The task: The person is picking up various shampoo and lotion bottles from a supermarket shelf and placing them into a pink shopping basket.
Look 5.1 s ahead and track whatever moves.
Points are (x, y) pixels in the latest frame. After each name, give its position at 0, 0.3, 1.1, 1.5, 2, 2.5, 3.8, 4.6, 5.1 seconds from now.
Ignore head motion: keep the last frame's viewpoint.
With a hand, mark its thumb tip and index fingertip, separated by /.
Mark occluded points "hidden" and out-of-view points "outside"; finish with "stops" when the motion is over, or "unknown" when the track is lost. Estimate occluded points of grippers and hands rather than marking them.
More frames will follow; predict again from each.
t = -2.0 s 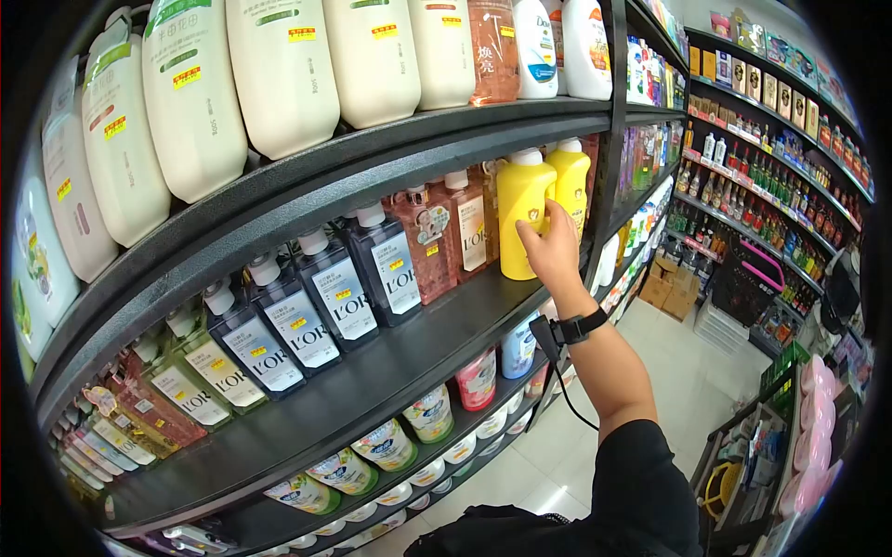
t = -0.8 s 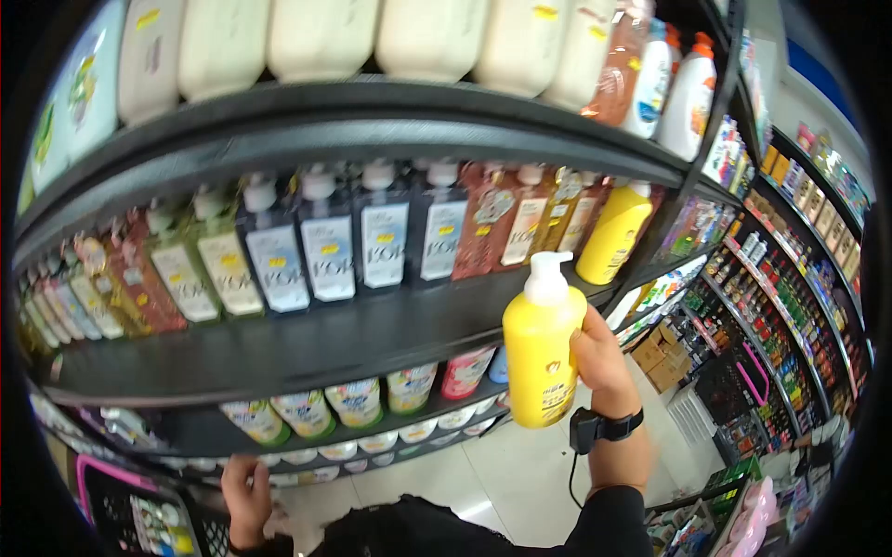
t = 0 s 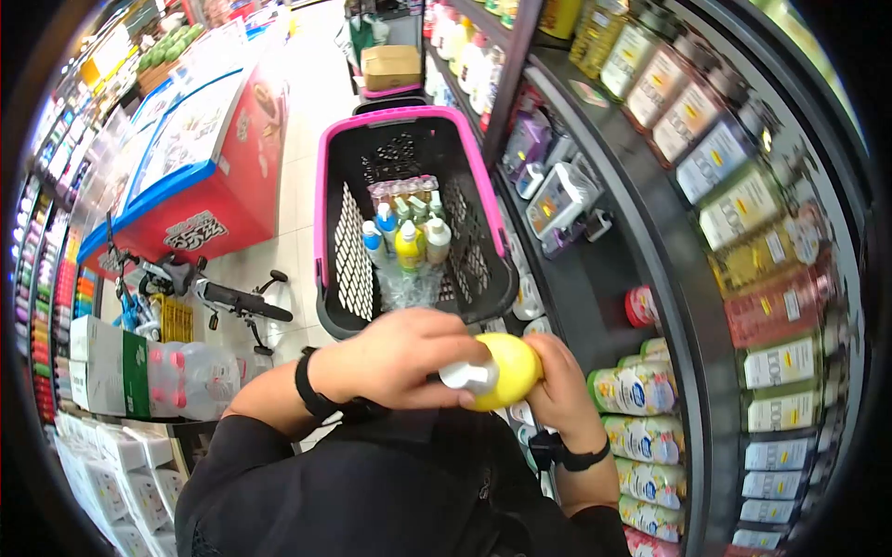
yellow pump bottle: (499, 370) (416, 236) (409, 250) (409, 257) (397, 258) (397, 268) hidden hidden hidden
left hand: (467, 395)/(484, 354) (405, 252)/(412, 225) (394, 247)/(406, 247) (402, 252)/(407, 252) (400, 248)/(387, 244) (389, 273)/(388, 258) unknown
right hand: (523, 375)/(520, 341) (449, 269)/(448, 235) (470, 527)/(469, 536) (483, 496)/(486, 497) (479, 512)/(480, 512) (494, 489)/(499, 490) unknown

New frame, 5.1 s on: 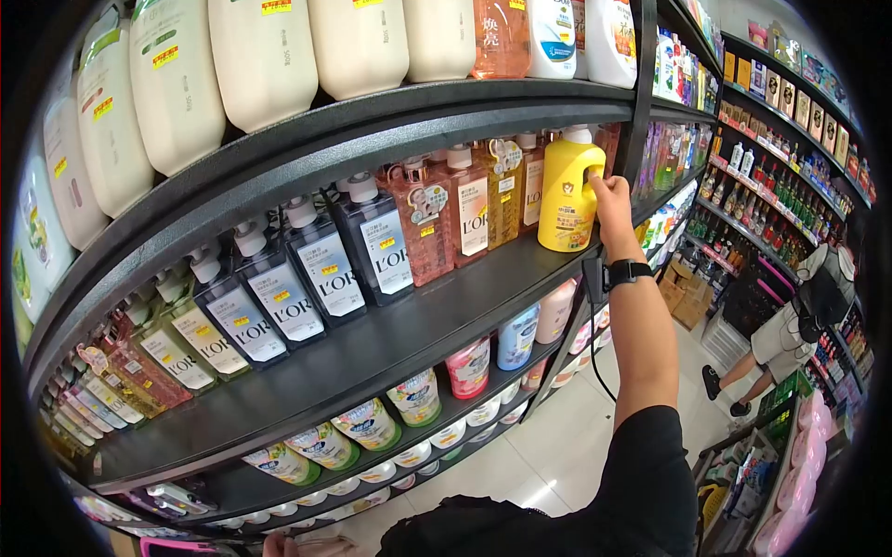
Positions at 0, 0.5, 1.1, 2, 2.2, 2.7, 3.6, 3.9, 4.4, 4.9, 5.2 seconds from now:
yellow pump bottle: (569, 192) (586, 215) (412, 474) outside outside outside outside stops
left hand: (293, 546)/(284, 543) (299, 533)/(295, 526) (321, 531)/(295, 491) unknown
right hand: (594, 172)/(594, 181) (599, 185)/(587, 187) (404, 477)/(385, 456) outside outside (407, 547)/(403, 527) outside/(483, 551) (454, 550)/(463, 540) (439, 543)/(447, 535) (269, 508)/(266, 499) (192, 502)/(184, 481)

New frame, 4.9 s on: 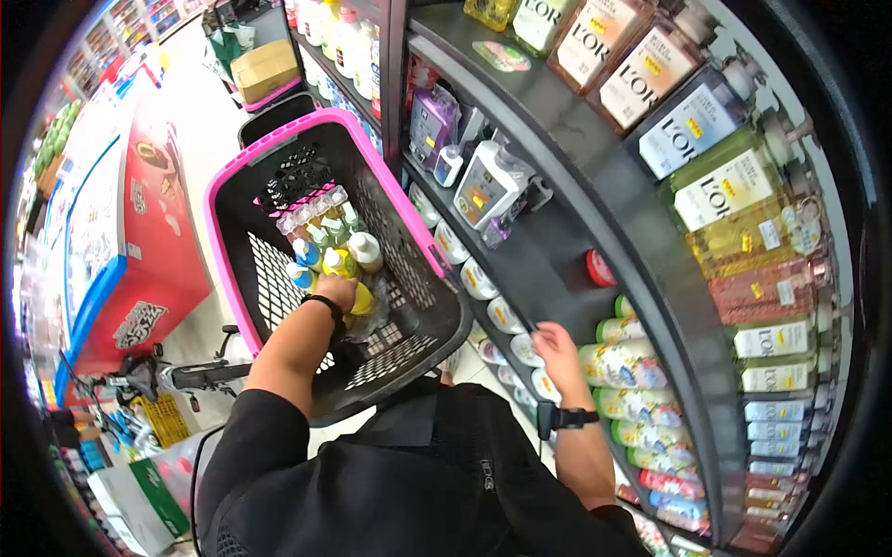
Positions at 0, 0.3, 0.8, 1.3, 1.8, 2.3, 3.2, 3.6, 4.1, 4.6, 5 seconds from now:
white rectangular pump bottle: (491, 184) (491, 184) (487, 182) (481, 204) (355, 323) (372, 311) (265, 213) (357, 257) (378, 276) (387, 271) (390, 278)
left hand: (351, 301)/(351, 284) (376, 305)/(371, 276) (383, 390)/(371, 357) (363, 385)/(357, 352) (340, 359)/(300, 302) (364, 341)/(347, 317) (267, 223)/(244, 217) (353, 268)/(334, 260) (388, 294)/(366, 283) (391, 289)/(381, 281) (404, 294)/(382, 289)
right hand: (536, 342)/(540, 329) (509, 238)/(534, 217) (493, 193)/(522, 173) (490, 223)/(506, 197) (396, 341)/(386, 296) (403, 332)/(403, 296) (427, 341)/(426, 322) (426, 324)/(426, 311) (429, 327)/(428, 315) stops

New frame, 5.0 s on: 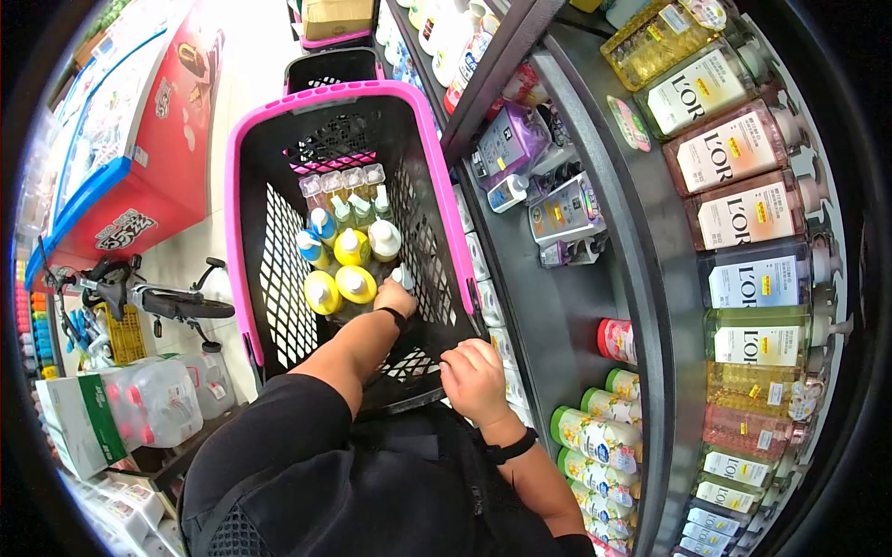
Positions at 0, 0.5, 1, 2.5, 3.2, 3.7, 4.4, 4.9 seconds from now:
purple bottle bundle pack: (509, 146) (509, 146) (509, 146) (509, 146) (513, 160) (508, 180) (485, 178) (311, 177)
left hand: (413, 301)/(391, 288) (404, 292)/(386, 291) (416, 292)/(395, 306) (413, 276)/(403, 275) (526, 158)/(545, 113) (516, 181)/(535, 156) (460, 182)/(477, 143) (311, 158)/(290, 144)

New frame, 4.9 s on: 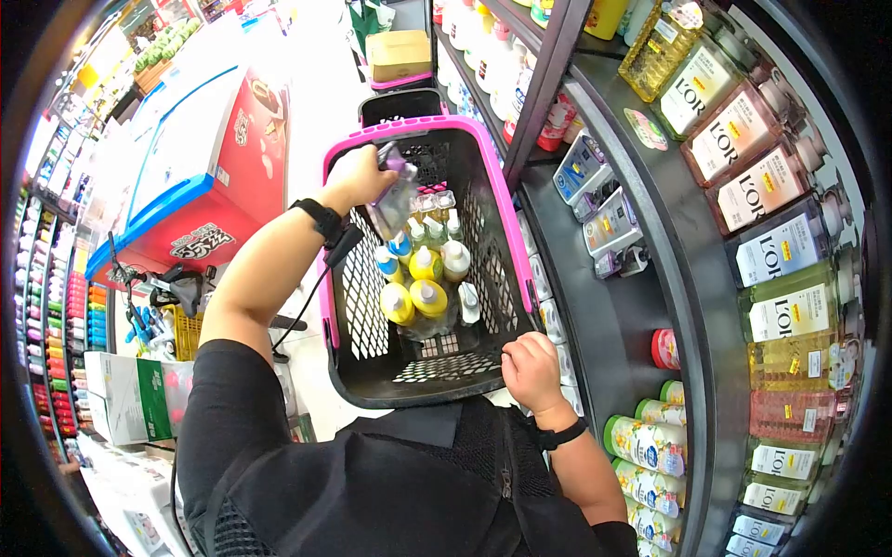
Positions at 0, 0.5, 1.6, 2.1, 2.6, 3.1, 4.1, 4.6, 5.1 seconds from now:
purple bottle bundle pack: (392, 194) (368, 211) (380, 243) hidden hidden hidden (379, 240) stops
pale green floral pump bottle: (645, 444) (645, 444) (645, 444) (645, 444) (645, 444) (640, 449) (565, 450) (495, 371) (448, 319)
left hand: (393, 175)/(375, 164) (365, 186)/(357, 189) (389, 219)/(375, 222) (498, 249)/(495, 243) (646, 447)/(671, 421) (656, 469)/(673, 452) (558, 516)/(586, 448) (456, 441)/(457, 377) (448, 322)/(429, 304)
right hand: (506, 357)/(509, 351) (509, 355)/(510, 349) (509, 354)/(510, 346) (528, 382)/(530, 376) (557, 478)/(562, 472) (450, 553)/(449, 554) (534, 496)/(600, 444) (455, 409)/(510, 346) (501, 380)/(521, 342)

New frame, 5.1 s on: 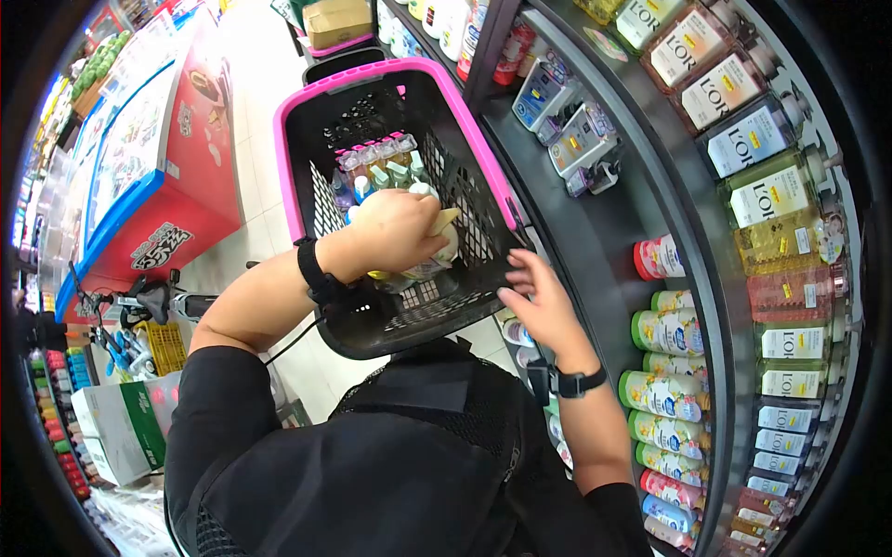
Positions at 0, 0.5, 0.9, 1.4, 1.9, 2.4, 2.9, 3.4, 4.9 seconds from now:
pale green floral pump bottle: (435, 245) (435, 271) (452, 276) (454, 267) hidden hidden hidden hidden hidden
pale green floral pump bottle: (662, 394) (662, 394) (662, 394) (662, 394) (662, 394) (662, 394) (661, 406) (665, 399) (480, 291)
left hand: (440, 240)/(417, 226) (435, 273)/(431, 259) (454, 273)/(446, 262) (469, 274)/(460, 263) (478, 247)/(474, 247) (665, 395)/(674, 373) (674, 415)/(675, 404) (664, 416)/(683, 386) (454, 336)/(463, 268)
right hand: (503, 296)/(516, 254) (534, 434)/(537, 434) (516, 461)/(515, 462) (524, 456)/(524, 457) (529, 461)/(528, 462) (528, 480)/(522, 482) (491, 502)/(486, 503) (545, 469)/(542, 467) (477, 340)/(507, 259)

